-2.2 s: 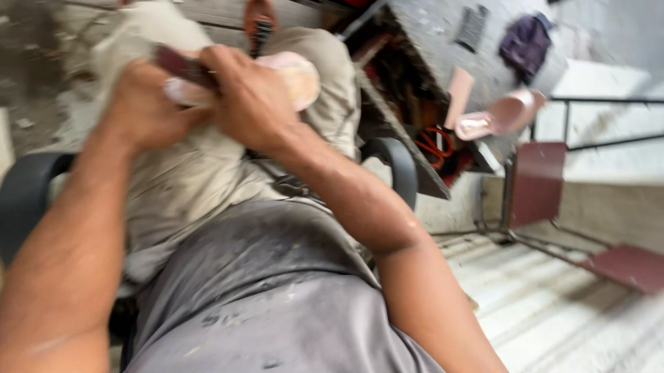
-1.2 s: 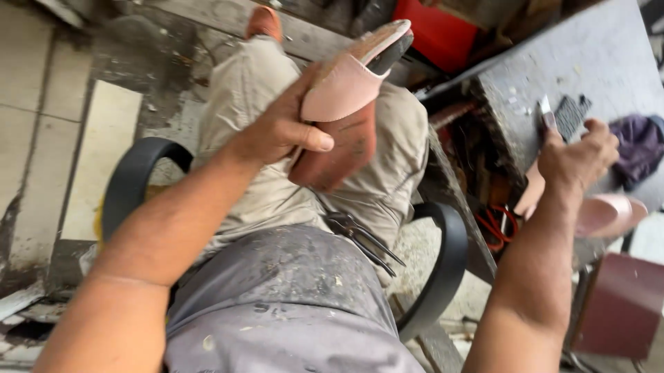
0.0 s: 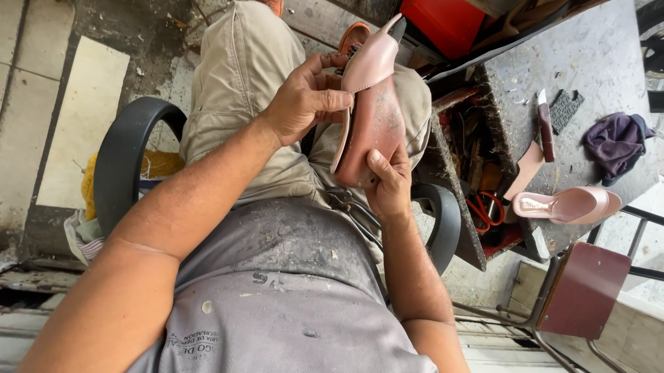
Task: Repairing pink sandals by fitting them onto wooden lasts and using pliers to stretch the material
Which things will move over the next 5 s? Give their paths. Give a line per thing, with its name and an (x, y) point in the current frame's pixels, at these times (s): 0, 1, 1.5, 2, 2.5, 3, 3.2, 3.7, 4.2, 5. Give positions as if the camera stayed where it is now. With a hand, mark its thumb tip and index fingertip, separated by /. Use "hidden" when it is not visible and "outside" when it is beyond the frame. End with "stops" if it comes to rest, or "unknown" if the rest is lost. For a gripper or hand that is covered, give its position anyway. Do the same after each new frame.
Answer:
pink sandal: (363, 75) (324, 95) (340, 101) (336, 114) (343, 119) (371, 105) (372, 104) (362, 102) (308, 38) outside
reddish-brown shoe last: (373, 130) (338, 136) (357, 143) (350, 152) (357, 160) (379, 150) (381, 152) (377, 155) (385, 146) outside
left hand: (348, 99)/(348, 68) (314, 83)/(341, 39) (339, 85)/(349, 49) (350, 92)/(351, 72) (358, 93)/(356, 84) (353, 159)/(357, 116) (352, 156)/(361, 115) (344, 153)/(356, 103) (301, 57)/(314, 31) (291, 43)/(302, 15)
right hand: (373, 154)/(383, 121) (342, 176)/(367, 142) (358, 183)/(380, 143) (351, 185)/(379, 142) (358, 192)/(386, 149) (371, 181)/(402, 144) (372, 180)/(404, 141) (365, 184)/(403, 145) (387, 185)/(407, 143) outside

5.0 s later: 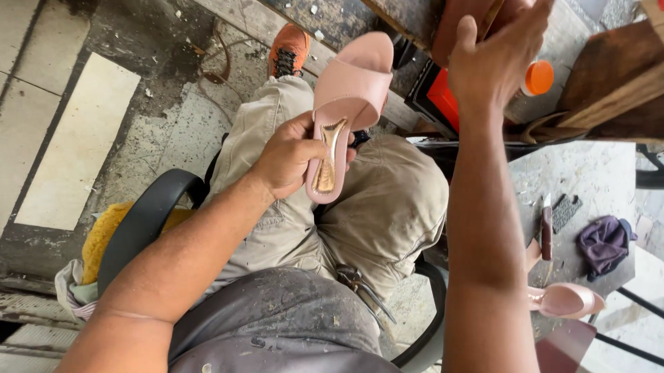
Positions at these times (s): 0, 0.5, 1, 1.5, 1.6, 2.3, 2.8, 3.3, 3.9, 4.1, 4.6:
pink sandal: (344, 112) (377, 196) (429, 231) (427, 219) (425, 219) (410, 257) (412, 267) (427, 260) (416, 280) (408, 280) (349, 227)
reddish-brown shoe last: (493, 19) (505, 123) hidden hidden hidden hidden hidden hidden hidden hidden hidden
left hand: (331, 154)/(345, 126) (330, 177)/(344, 111) (373, 199)/(375, 183) (365, 210)/(366, 189) (363, 208)/(365, 186) (373, 228)/(389, 193) (384, 285)/(418, 196) (398, 261)/(419, 205) (398, 285)/(424, 230) (391, 282)/(426, 225) (336, 231)/(361, 203)
right hand: (465, 25)/outside (438, 247)/(441, 220) (518, 241)/(491, 235) (481, 220)/(495, 208) (478, 220)/(493, 211) (421, 291)/(424, 276) (400, 302)/(412, 290) (413, 306)/(401, 265) (417, 312)/(389, 290) (413, 311)/(387, 300) (513, 315)/(526, 317)

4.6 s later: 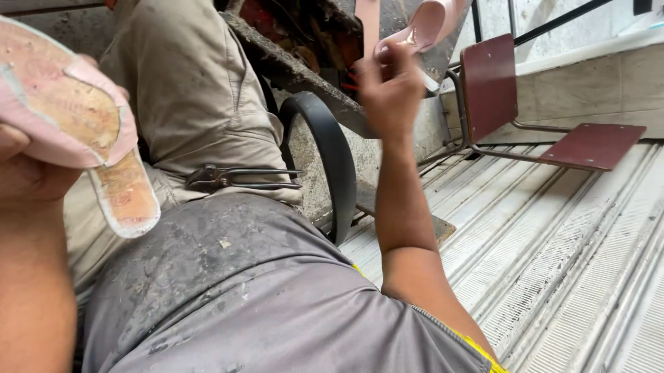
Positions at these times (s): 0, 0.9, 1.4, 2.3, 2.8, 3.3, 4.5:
pink sandal: (73, 122) (114, 117) (63, 104) (16, 82) (2, 62) (19, 75) (33, 79)
pink sandal: (423, 27) (365, 36) (188, 91) (114, 47) (93, 43) (107, 56) (116, 59)
left hand: (24, 138)/(69, 84) (91, 127)/(109, 78) (134, 123)/(2, 53) (50, 95)/outside (28, 88)/outside (52, 99)/outside (62, 103)/outside
right hand: (362, 64)/(370, 53) (370, 17)/(370, 3) (201, 98)/(188, 63) (123, 97)/(128, 52) (105, 91)/(95, 46) (116, 103)/(104, 59) (123, 101)/(122, 63)

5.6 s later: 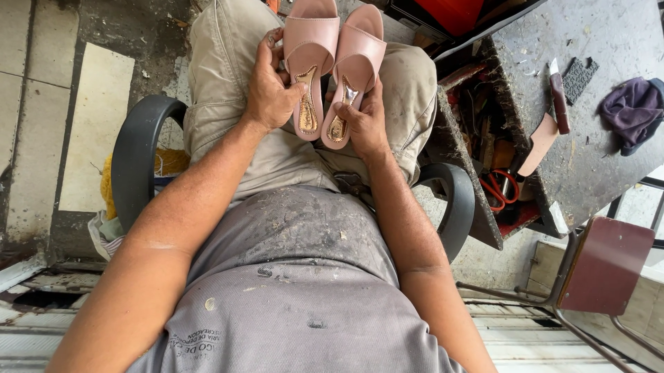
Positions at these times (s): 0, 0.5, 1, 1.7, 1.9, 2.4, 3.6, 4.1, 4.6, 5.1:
pink sandal: (308, 62) (306, 68) (319, 73) (295, 41) (283, 12) (232, 2) hidden hidden hidden hidden
pink sandal: (354, 75) (352, 80) (357, 77) (327, 69) (319, 50) (259, 16) (231, 45) (235, 48) (219, 68) (216, 69)
knife with dark red handle: (559, 98) (559, 98) (559, 98) (559, 98) (559, 98) (559, 98) (546, 86) (537, 86) hidden hidden
metal pliers: (353, 183) (353, 183) (353, 183) (353, 183) (360, 186) (379, 187) (490, 112) stops
left hand: (305, 85)/(286, 34) (313, 93)/(311, 56) (323, 85)/(330, 65) (323, 103)/(334, 83) (317, 86)/(326, 59) (257, 62)/(272, 21) (229, 70)/(244, 49) (232, 72)/(248, 54) (221, 72)/(233, 54) (216, 79)/(229, 62)
right hand: (337, 104)/(358, 71) (344, 123)/(346, 76) (331, 106)/(347, 71) (362, 187)/(371, 156) (373, 211)/(376, 174) (376, 204)/(376, 197) (559, 108)/(555, 101) (547, 99)/(551, 97) (509, 135)/(513, 128) (536, 71)/(528, 50)

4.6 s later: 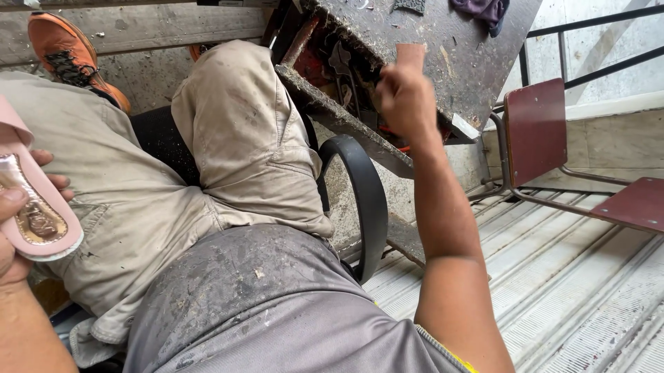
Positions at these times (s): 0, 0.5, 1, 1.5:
left hand: (26, 192)/(36, 159) (26, 203)/(38, 168) (35, 203)/(46, 169) (31, 204)/(39, 167)
right hand: (379, 85)/(380, 75) (372, 6)/outside (386, 16)/outside (334, 43)/(330, 37)

